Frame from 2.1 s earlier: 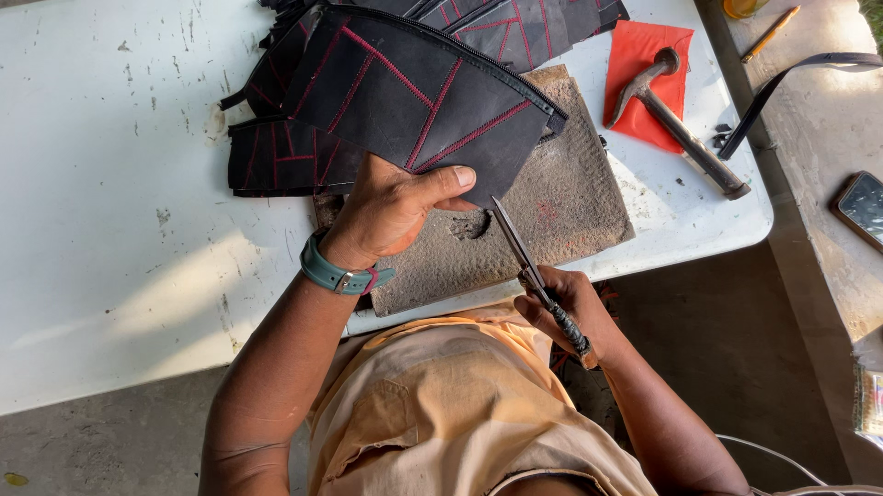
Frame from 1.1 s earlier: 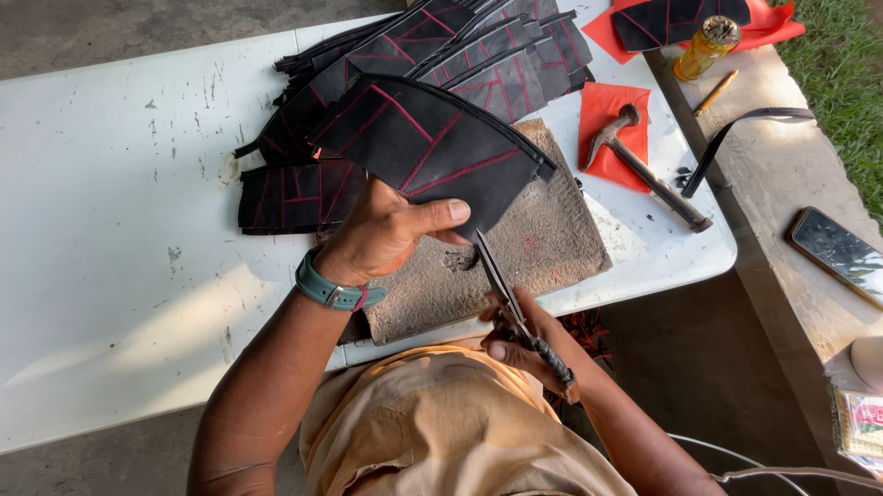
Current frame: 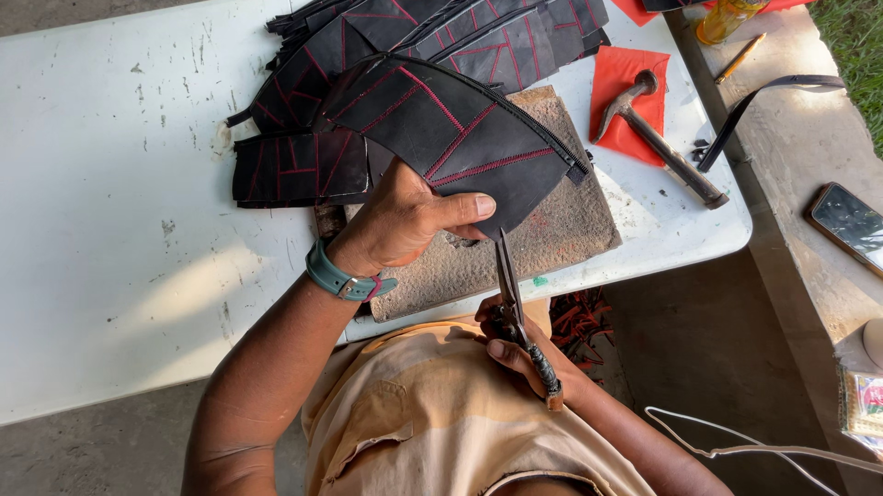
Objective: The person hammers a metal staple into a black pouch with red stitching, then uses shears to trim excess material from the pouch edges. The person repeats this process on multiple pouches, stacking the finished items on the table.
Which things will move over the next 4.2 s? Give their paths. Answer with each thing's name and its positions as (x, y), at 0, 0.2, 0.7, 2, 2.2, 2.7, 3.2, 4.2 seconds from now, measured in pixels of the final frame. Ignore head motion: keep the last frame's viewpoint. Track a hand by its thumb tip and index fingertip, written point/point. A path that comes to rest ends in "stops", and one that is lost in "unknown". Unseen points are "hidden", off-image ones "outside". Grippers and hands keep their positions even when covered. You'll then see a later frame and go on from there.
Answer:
large metal shears with wrapped handles: (515, 314) (514, 312) (506, 315) (489, 246) (487, 245) (492, 241) (495, 242) (495, 258)
black pouch with red stitching: (455, 138) (454, 137) (440, 137) (385, 143) (384, 146) (388, 153) (389, 157) (409, 138)
left hand: (485, 201)/(488, 141) (485, 201)/(488, 142) (481, 208)/(483, 153) (456, 179)/(453, 165) (457, 183)/(452, 165) (461, 191)/(455, 166) (463, 196)/(458, 171) (468, 217)/(450, 137)
right hand: (485, 346)/(479, 318) (487, 347)/(483, 317) (491, 364)/(493, 343) (461, 277)/(454, 220) (456, 276)/(456, 214) (460, 274)/(468, 208) (466, 270)/(462, 222) (484, 314)/(457, 248)

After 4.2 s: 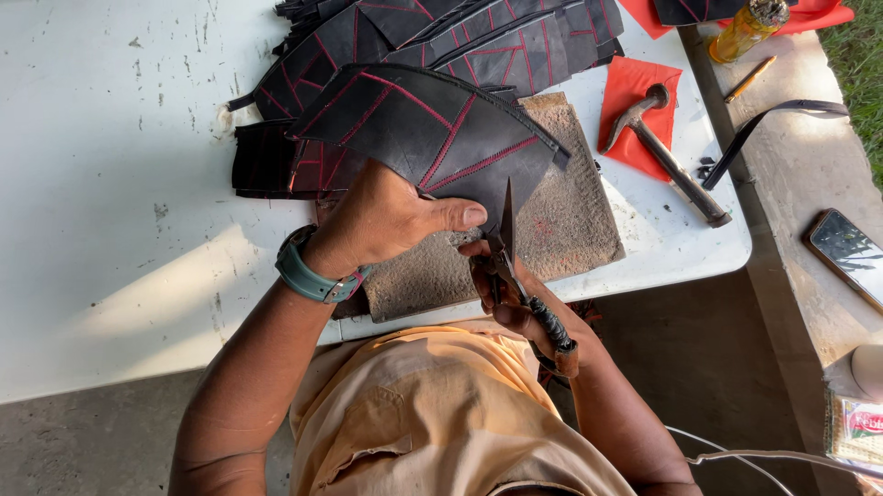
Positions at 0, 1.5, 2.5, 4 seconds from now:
large metal shears with wrapped handles: (505, 265) (506, 252) (509, 250) (642, 195)
black pouch with red stitching: (430, 138) (429, 125) (410, 162) (483, 252)
left hand: (485, 223)/(471, 140) (486, 198)/(479, 149) (484, 215)/(483, 198) (470, 233)/(461, 199)
right hand: (493, 322)/(465, 252) (488, 305)/(461, 232) (486, 299)/(474, 229) (579, 247)/(559, 168)

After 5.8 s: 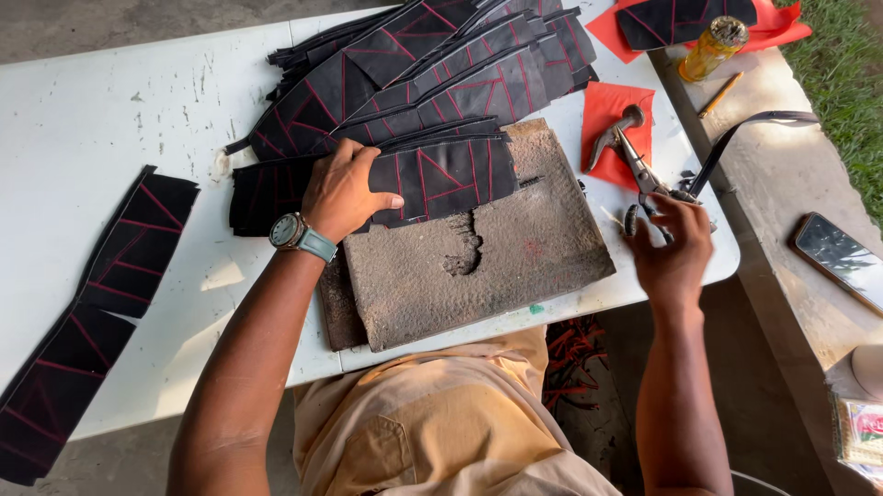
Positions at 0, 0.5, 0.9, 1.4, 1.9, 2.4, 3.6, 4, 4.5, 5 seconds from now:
black pouch with red stitching: (379, 182) (376, 184) (373, 194) (365, 189) (247, 259) (103, 362) (188, 306) stops
black pouch with red stitching: (345, 76) (345, 76) (345, 76) (345, 76) (345, 76) (345, 76) (367, 39) (351, 4) (467, 92) (497, 90)
left hand: (400, 204)/(377, 149) (393, 208)/(355, 155) (407, 206)/(369, 153) (414, 199)/(384, 174) (337, 217)/(323, 211) (288, 210)/(252, 179) (364, 55)/(335, 29) outside (436, 169)/(428, 169) (441, 173)/(447, 147)
right hand: (637, 220)/(652, 193) (519, 195)/(518, 178) (523, 197)/(524, 185) (523, 184)/(524, 175) (528, 179)/(530, 171) (516, 180)/(519, 173) (511, 199)/(506, 190) (507, 184)/(515, 174) (497, 168)/(507, 121) (557, 118)/(516, 116)

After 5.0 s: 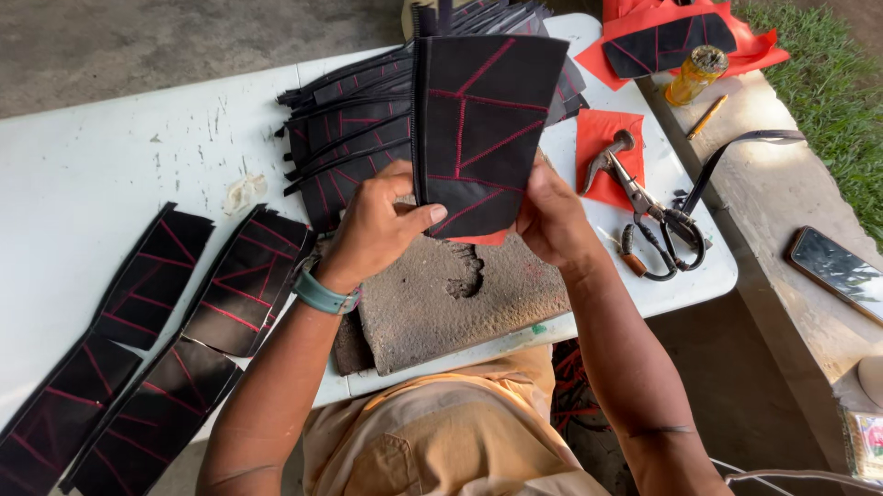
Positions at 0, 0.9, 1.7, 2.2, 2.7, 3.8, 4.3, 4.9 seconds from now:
black pouch with red stitching: (483, 138) (494, 148) (489, 135) (495, 137) (496, 136) (509, 160) (514, 153) (499, 199)
left hand: (439, 212)/(443, 188) (462, 212)/(458, 174) (466, 195)/(431, 119) (465, 194)/(443, 127) (465, 196)/(442, 119) (483, 218)/(461, 143) (480, 219)/(470, 165) (469, 177)/(471, 175)
right hand: (544, 158)/(507, 157) (517, 156)/(507, 126) (502, 170)/(503, 116) (491, 191)/(512, 117) (490, 193)/(511, 119) (505, 211)/(520, 155) (489, 228)/(517, 159) (479, 257)/(506, 197)

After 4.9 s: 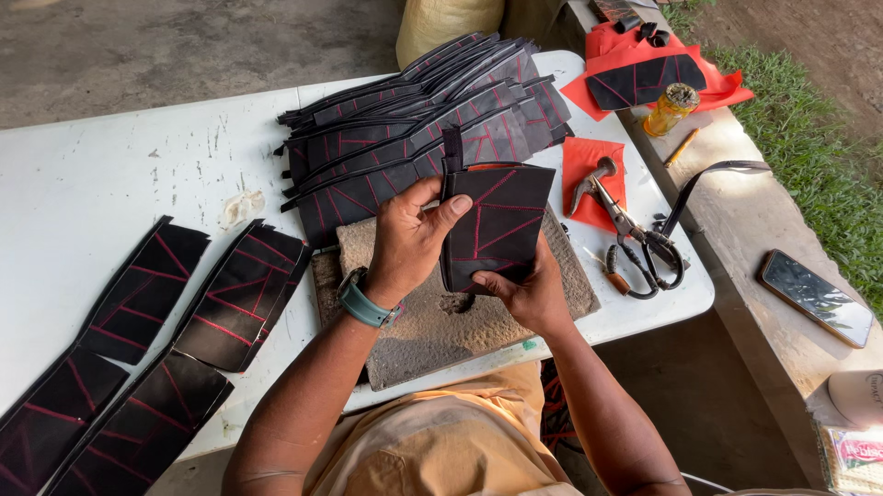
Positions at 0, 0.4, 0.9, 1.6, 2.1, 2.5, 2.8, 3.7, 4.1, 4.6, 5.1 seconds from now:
large metal shears with wrapped handles: (628, 227) (628, 227) (635, 236) (642, 285) (642, 285) (629, 283) (616, 288) (582, 292) (580, 289) (623, 264) (611, 231)
black pouch with red stitching: (494, 223) (490, 231) (448, 282) (529, 274) (536, 278) (532, 277) (515, 288) (478, 293) (486, 293) (482, 296) (474, 279)
left hand: (467, 202)/(467, 199) (456, 191)/(462, 184) (482, 238)/(484, 217) (590, 242)/(602, 218) (603, 250)/(611, 226) (589, 249)/(599, 224) (574, 249)/(583, 223) (533, 249)/(543, 219) (542, 257)/(548, 232) (519, 249)/(506, 226) (438, 234)/(453, 217)
right hand: (473, 278)/(500, 221) (464, 287)/(486, 232) (653, 280)/(662, 264) (601, 314)/(613, 312) (600, 313)/(610, 310) (591, 310)/(594, 324) (581, 311)/(569, 290) (566, 317)/(549, 311) (561, 311)/(562, 319) (546, 299)/(569, 298) (550, 265)/(563, 265)

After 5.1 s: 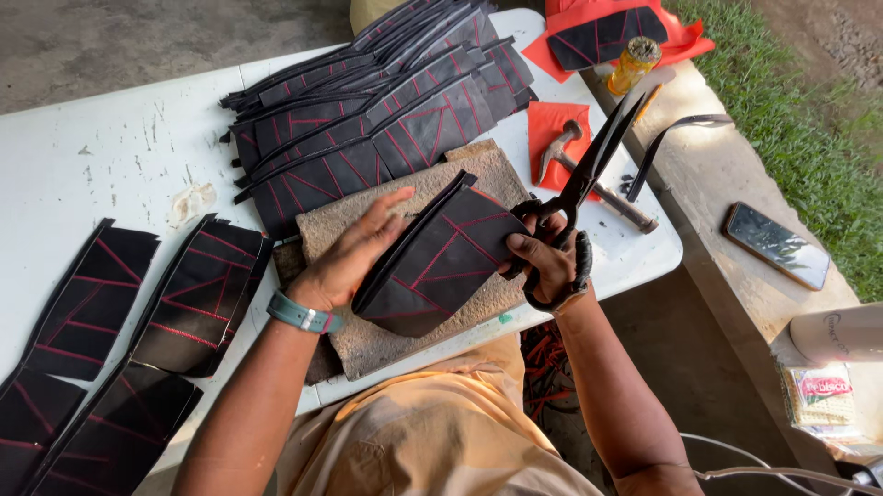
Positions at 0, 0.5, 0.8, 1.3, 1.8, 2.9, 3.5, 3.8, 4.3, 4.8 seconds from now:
large metal shears with wrapped handles: (567, 201) (652, 113) (673, 115) (657, 110) (723, 106) (565, 203) (500, 296) (511, 280) (556, 270) (548, 234)
black pouch with red stitching: (439, 259) (502, 201) (463, 225) (484, 156) (538, 198) (476, 206) (455, 171) (484, 177) (507, 118) (377, 278)
left hand: (396, 216)/(413, 197) (426, 319)/(423, 276) (381, 255)/(370, 236) (429, 242)/(419, 163) (417, 292)/(415, 278) (444, 275)/(456, 252) (460, 210)/(462, 181) (497, 222)/(499, 191) (468, 177)/(484, 122) (271, 228)/(244, 199)
right hand: (514, 239)/(527, 237) (584, 137)/(593, 126) (599, 133)/(602, 122) (588, 141)/(590, 125) (680, 94)/(683, 99) (496, 232)/(525, 227) (477, 336)/(478, 331) (487, 322)/(480, 312) (528, 292)/(530, 287) (561, 265)/(576, 238)

